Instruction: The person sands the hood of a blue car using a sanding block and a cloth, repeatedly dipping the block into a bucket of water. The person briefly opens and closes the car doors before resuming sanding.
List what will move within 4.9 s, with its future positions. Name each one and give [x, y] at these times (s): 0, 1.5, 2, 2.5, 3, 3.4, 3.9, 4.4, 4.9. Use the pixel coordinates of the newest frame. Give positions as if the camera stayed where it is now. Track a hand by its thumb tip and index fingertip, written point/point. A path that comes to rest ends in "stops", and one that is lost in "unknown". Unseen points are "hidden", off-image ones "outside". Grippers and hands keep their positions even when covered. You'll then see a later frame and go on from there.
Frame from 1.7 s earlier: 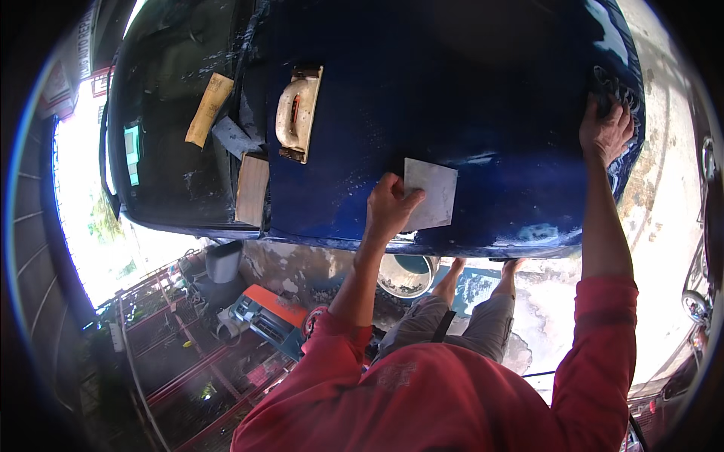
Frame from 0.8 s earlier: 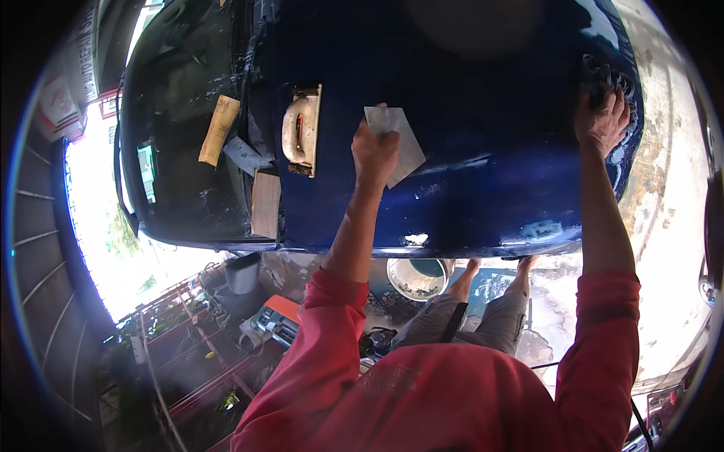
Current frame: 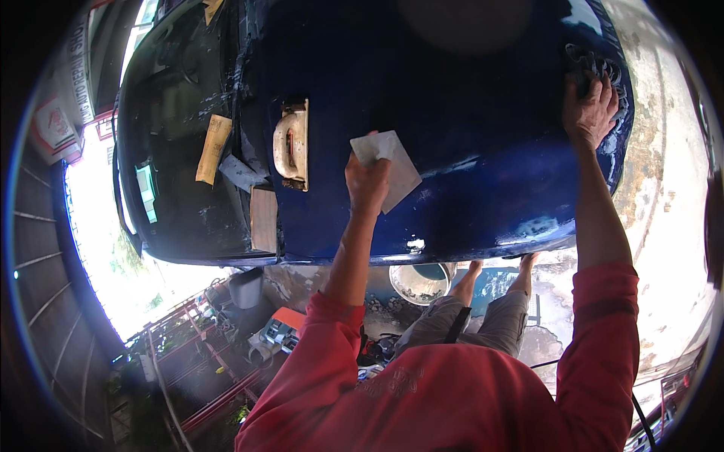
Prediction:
flat grey metal scraper: [388, 168] [438, 116] [395, 114] [380, 98] [422, 71] [428, 43] [351, 191] [343, 143] [343, 111]
left hand: [387, 147]/[379, 124] [429, 107]/[425, 81] [395, 93]/[391, 72] [387, 75]/[388, 57] [408, 66]/[405, 54] [420, 39]/[419, 23] [343, 172]/[333, 156] [333, 129]/[324, 112] [336, 116]/[328, 96]

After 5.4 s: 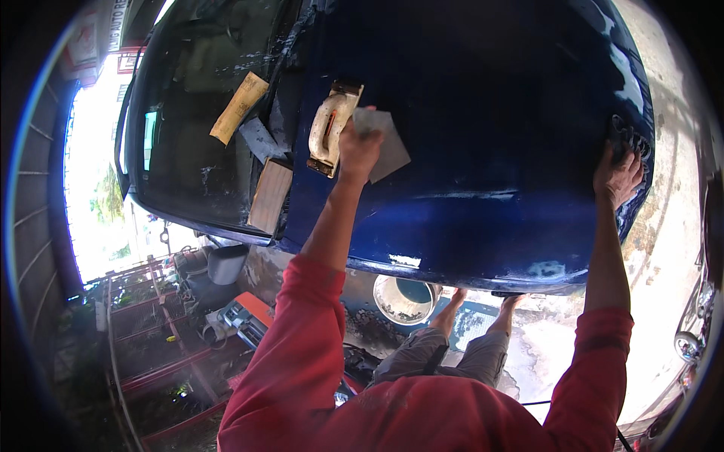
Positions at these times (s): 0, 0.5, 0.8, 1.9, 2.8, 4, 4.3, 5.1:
flat grey metal scraper: [381, 145] [398, 131] [377, 141] [376, 132] [425, 176] [371, 105] [374, 139] [375, 118]
left hand: [385, 120]/[382, 99] [392, 114]/[387, 95] [381, 114]/[377, 96] [385, 109]/[383, 92] [427, 185]/[439, 162] [372, 102]/[363, 93] [376, 134]/[363, 118] [390, 104]/[386, 91]

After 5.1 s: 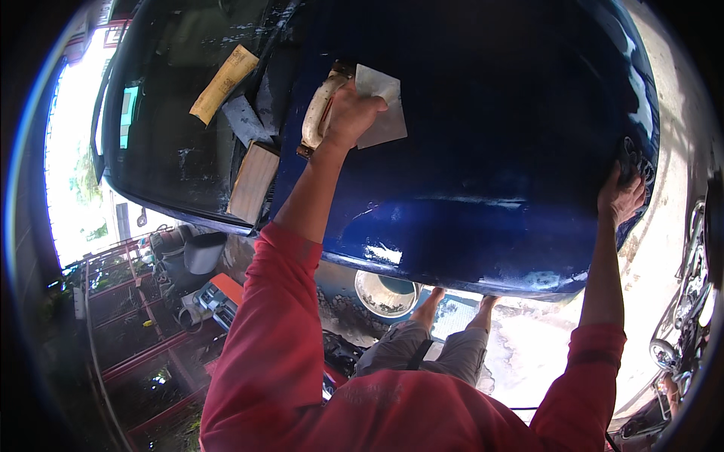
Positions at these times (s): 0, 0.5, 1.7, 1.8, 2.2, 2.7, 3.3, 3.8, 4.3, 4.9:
flat grey metal scraper: [379, 106] [441, 92] [401, 123] [395, 143] [400, 135] [410, 113] [423, 113] [419, 84] [387, 91] [423, 76]
left hand: [398, 92]/[393, 78] [429, 94]/[421, 81] [400, 123]/[392, 98] [402, 120]/[394, 98] [407, 118]/[399, 94] [411, 114]/[402, 93] [421, 108]/[412, 87] [410, 91]/[400, 76] [406, 80]/[403, 67] [427, 76]/[424, 60]

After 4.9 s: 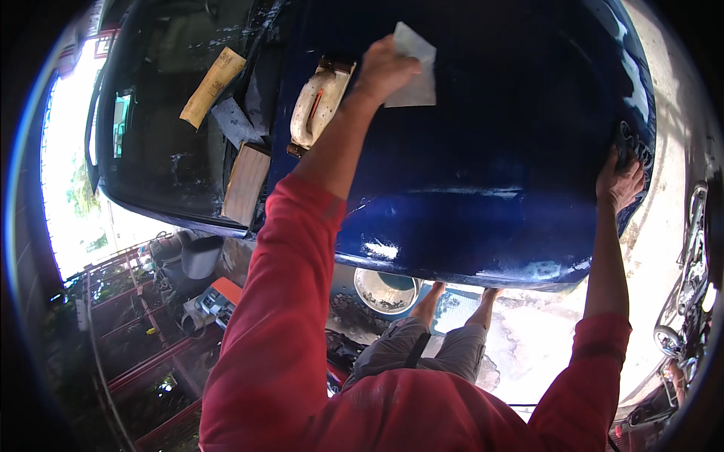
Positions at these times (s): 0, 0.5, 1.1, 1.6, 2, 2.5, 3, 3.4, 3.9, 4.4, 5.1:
flat grey metal scraper: [411, 68] [399, 61] [423, 64] [419, 75] [408, 80] [387, 97] [445, 84] [404, 106] [394, 121] [421, 106] [403, 213]
left hand: [415, 67]/[411, 51] [398, 64]/[393, 49] [431, 62]/[426, 46] [409, 78]/[409, 62] [411, 78]/[404, 65] [396, 86]/[390, 73] [435, 90]/[426, 74] [389, 112]/[389, 98] [408, 105]/[398, 91] [435, 89]/[427, 76] [412, 208]/[401, 191]

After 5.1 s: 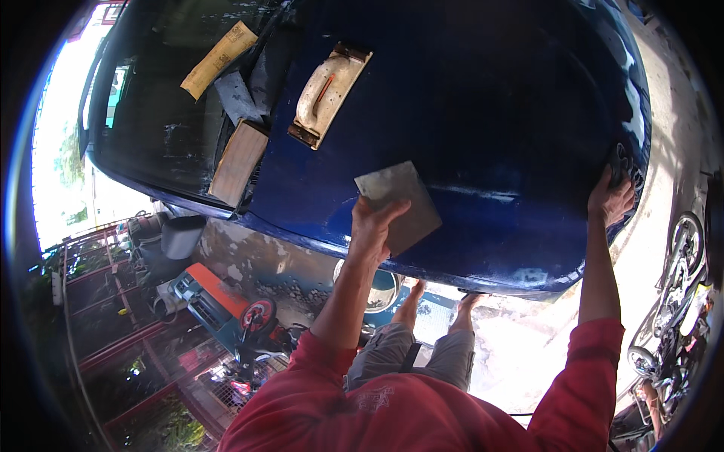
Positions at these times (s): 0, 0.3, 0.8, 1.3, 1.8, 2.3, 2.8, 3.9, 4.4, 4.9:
flat grey metal scraper: [399, 207] [409, 119] [424, 73] [439, 157] [449, 148] [430, 136] [434, 152] [426, 112] [435, 78] [396, 36]
left hand: [410, 202]/[399, 185] [404, 135]/[403, 128] [437, 89]/[424, 83] [432, 148]/[408, 134] [427, 116]/[416, 107] [419, 128]/[408, 118] [418, 124]/[402, 111] [414, 86]/[404, 77] [426, 68]/[417, 54] [403, 26]/[394, 20]

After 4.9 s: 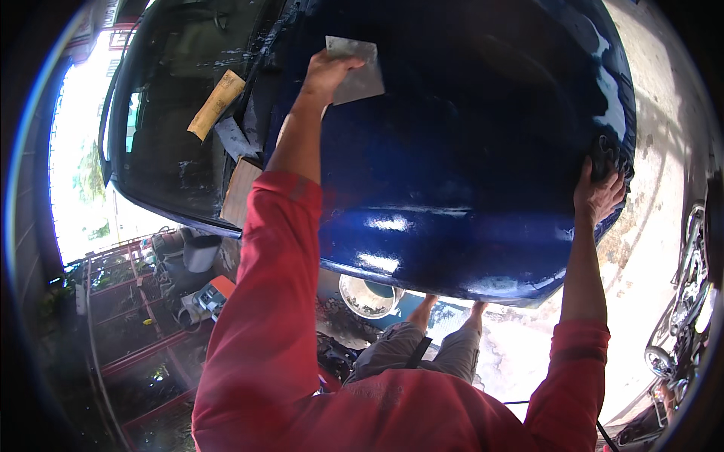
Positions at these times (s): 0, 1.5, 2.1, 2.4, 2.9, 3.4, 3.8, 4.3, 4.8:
flat grey metal scraper: [355, 71] [389, 105] [385, 132] [364, 144] [364, 147] [369, 137] [362, 152] [388, 133] [380, 157]
left hand: [358, 62]/[353, 56] [391, 106]/[391, 95] [378, 130]/[374, 123] [359, 139]/[360, 120] [365, 130]/[367, 114] [370, 127]/[363, 118] [375, 130]/[379, 116] [384, 130]/[379, 121] [383, 133]/[382, 124]

